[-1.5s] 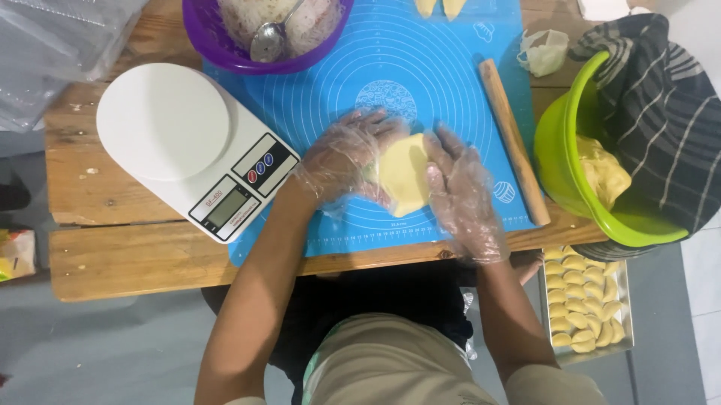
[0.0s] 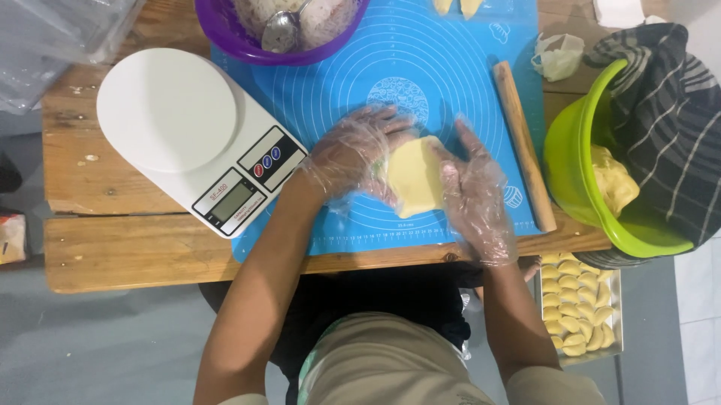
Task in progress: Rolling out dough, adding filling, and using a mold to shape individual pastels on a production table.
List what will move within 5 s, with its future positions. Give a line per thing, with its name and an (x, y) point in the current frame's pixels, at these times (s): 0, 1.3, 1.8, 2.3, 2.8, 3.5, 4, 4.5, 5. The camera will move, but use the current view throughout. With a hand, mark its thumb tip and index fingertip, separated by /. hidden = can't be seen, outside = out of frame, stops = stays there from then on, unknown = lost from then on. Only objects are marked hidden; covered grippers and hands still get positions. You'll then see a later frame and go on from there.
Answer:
lime green pastel mold: (383, 170) (382, 170) (381, 171) (419, 178) (421, 179) (418, 179) stops
right hand: (446, 160)/(455, 119) (456, 163)/(465, 125) (454, 164)/(470, 126) (434, 231)/(442, 180) (435, 228)/(427, 197) (431, 216)/(421, 190) (432, 215)/(441, 177) (407, 213)/(434, 160) (410, 225)/(395, 198)

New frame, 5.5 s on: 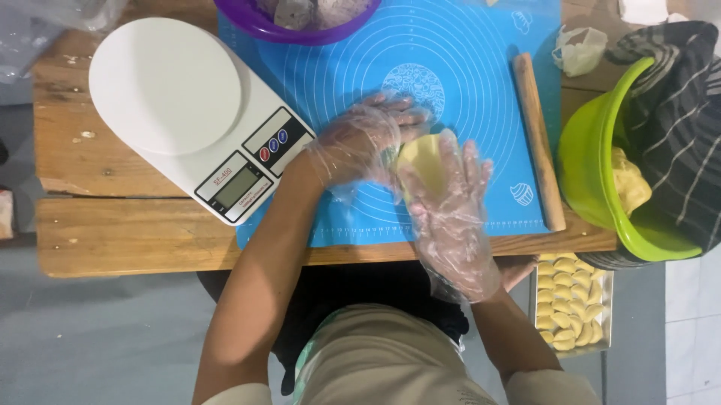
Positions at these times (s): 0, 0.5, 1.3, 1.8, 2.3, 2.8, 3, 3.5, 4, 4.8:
flat yellow dough wrapper: (421, 166) (422, 166) (420, 173) (436, 174) stops
lime green pastel mold: (397, 161) hidden hidden (439, 177) stops
left hand: (421, 192)/(430, 129) (414, 191)/(430, 129) (408, 195)/(431, 127) (422, 203)/(437, 131) (418, 205)/(432, 133) (414, 200)/(424, 135) (412, 200)/(424, 135) (413, 200)/(430, 133) (416, 197)/(425, 137) (399, 188)/(410, 141)
right hand: (408, 205)/(400, 162) (397, 184)/(416, 145) (425, 170)/(438, 120) (451, 200)/(465, 159) (452, 210)/(470, 167) (426, 243)/(434, 197) (425, 241)/(427, 200) (422, 241)/(433, 200) (447, 225)/(462, 185) (461, 191)/(467, 153)

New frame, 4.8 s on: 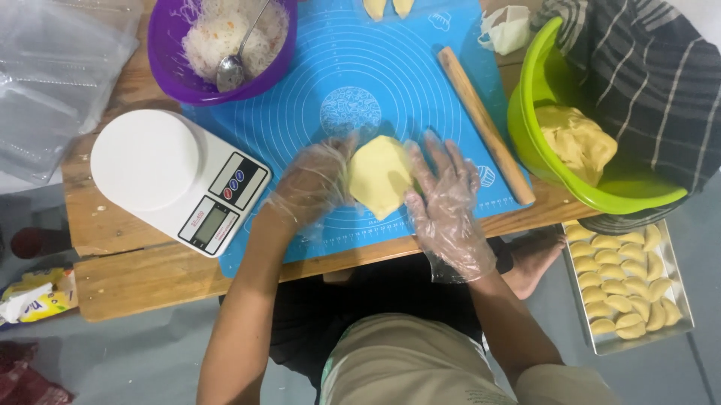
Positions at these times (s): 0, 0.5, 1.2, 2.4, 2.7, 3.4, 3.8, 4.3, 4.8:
flat yellow dough wrapper: (381, 175) (383, 176) (381, 204) (278, 197) (261, 202) (267, 192) (267, 178) (269, 179) (264, 156)
lime green pastel mold: (383, 175) (386, 175) (380, 204) (280, 194) (261, 201) (267, 191) (267, 177) (269, 178) (263, 155)
metal spoon: (241, 49) (241, 49) (241, 49) (247, 52) (256, 54) (241, 40) outside outside outside
left hand: (352, 196)/(353, 153) (351, 199)/(353, 155) (354, 220)/(355, 166) (211, 211)/(248, 181) (191, 224)/(232, 189) (220, 211)/(245, 185) (222, 197)/(248, 172) (224, 199)/(250, 174) (215, 177)/(245, 142)
right hand: (403, 186)/(401, 150) (417, 183)/(417, 136) (412, 217)/(410, 167) (245, 9)/outside (258, 29)/(285, 36) (249, 20)/(272, 33) (180, 36)/(237, 50) (210, 31)/(242, 53) (215, 5)/outside

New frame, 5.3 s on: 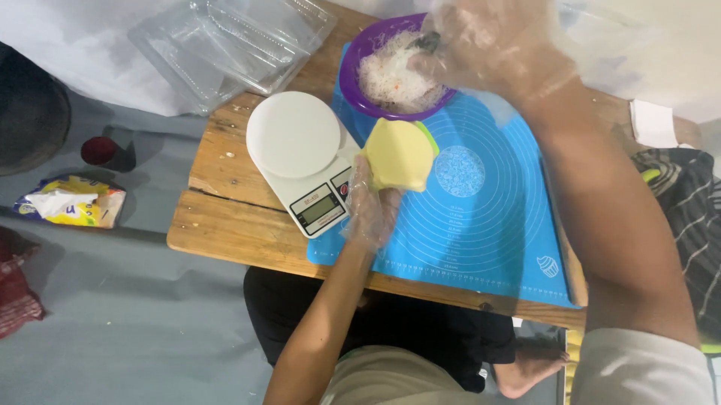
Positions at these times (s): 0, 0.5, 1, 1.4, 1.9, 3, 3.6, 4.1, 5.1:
flat yellow dough wrapper: (398, 154) (394, 156) (400, 157) (402, 160) (418, 180) (433, 207) (423, 217) stops
lime green pastel mold: (399, 153) (394, 156) (401, 156) (404, 159) (419, 179) (433, 206) (422, 214) stops
metal spoon: (429, 43) (422, 135) (432, 99) (414, 72) (425, 81) stops
spoonful of noodle filling: (415, 74) (402, 145) (402, 157) (403, 160) (422, 181) (435, 210) (423, 218) (430, 215) (423, 217)
left hand: (358, 153)/(383, 134) (355, 153)/(382, 136) (357, 157)/(384, 140) (361, 158)/(386, 143) (382, 173)/(405, 166) (403, 199)/(420, 189) (388, 205)/(402, 205) (395, 195)/(414, 196) (381, 201)/(406, 197)
right hand: (414, 62)/(449, 42) (401, 145)/(445, 147) (411, 103)/(427, 112) (444, 69)/(427, 42) (453, 209)/(499, 156) (448, 215)/(440, 214) (465, 219)/(457, 209) (406, 243)/(416, 212) (429, 246)/(429, 225)

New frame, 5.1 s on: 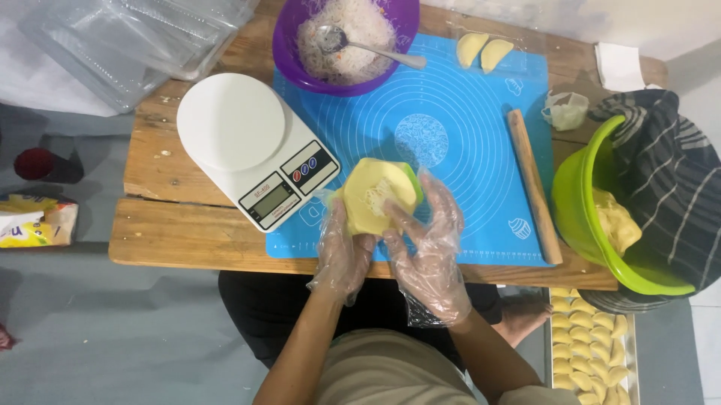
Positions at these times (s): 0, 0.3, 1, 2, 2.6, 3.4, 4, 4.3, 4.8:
flat yellow dough wrapper: (377, 197) (376, 199) (387, 205) (390, 189) (445, 177) (449, 141) (483, 130) (473, 127) (479, 142)
lime green pastel mold: (379, 196) (377, 196) (387, 203) (389, 206) (447, 173) (454, 136) (486, 131) (476, 128) (484, 142)
left hand: (332, 186)/(362, 178) (330, 190)/(357, 181) (363, 182)/(354, 188) (403, 223)/(384, 196) (450, 198)/(425, 172) (459, 157)/(446, 148) (466, 162)/(465, 123) (462, 156)/(454, 124) (473, 160)/(458, 136)
right hand: (384, 229)/(383, 206) (419, 220)/(416, 185) (417, 223)/(434, 179) (409, 217)/(407, 184) (517, 127)/(445, 150) (510, 87)/(463, 108) (559, 94)/(496, 104) (553, 85)/(487, 93) (536, 95)/(479, 113)

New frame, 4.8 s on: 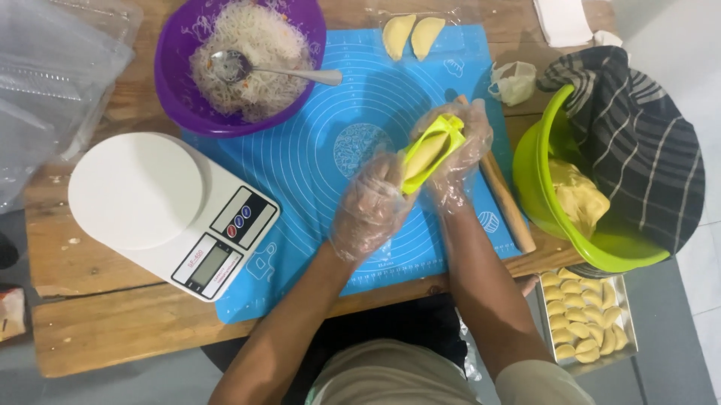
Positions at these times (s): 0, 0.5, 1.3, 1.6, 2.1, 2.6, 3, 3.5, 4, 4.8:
flat yellow dough wrapper: (425, 154) (407, 140) (394, 164) (375, 156) (373, 158) (356, 154) hidden hidden hidden hidden
lime green pastel mold: (430, 153) (411, 139) (401, 155) (392, 149) (384, 153) (379, 149) (353, 131) (355, 131) (393, 155) (384, 145)
strip of excess dough: hidden hidden hidden (398, 129) (405, 136) (405, 137) (406, 170) (408, 225) (405, 230) (405, 230)
left hand: (424, 171)/(401, 149) (403, 170)/(389, 140) (406, 180)/(389, 163) (403, 174)/(386, 143) (391, 166)/(376, 131) (384, 164)/(368, 128) (361, 134)/(350, 115) (369, 141)/(354, 118) (406, 180)/(390, 158) (397, 170)/(377, 137)
right hand: (474, 96)/(417, 125) (486, 94)/(444, 99) (432, 101)/(394, 129) (436, 102)/(387, 114) (402, 144)/(389, 119) (416, 123)/(403, 129) (420, 137)/(410, 143) (395, 180)/(386, 190) (448, 108)/(394, 135) (424, 99)/(379, 120)

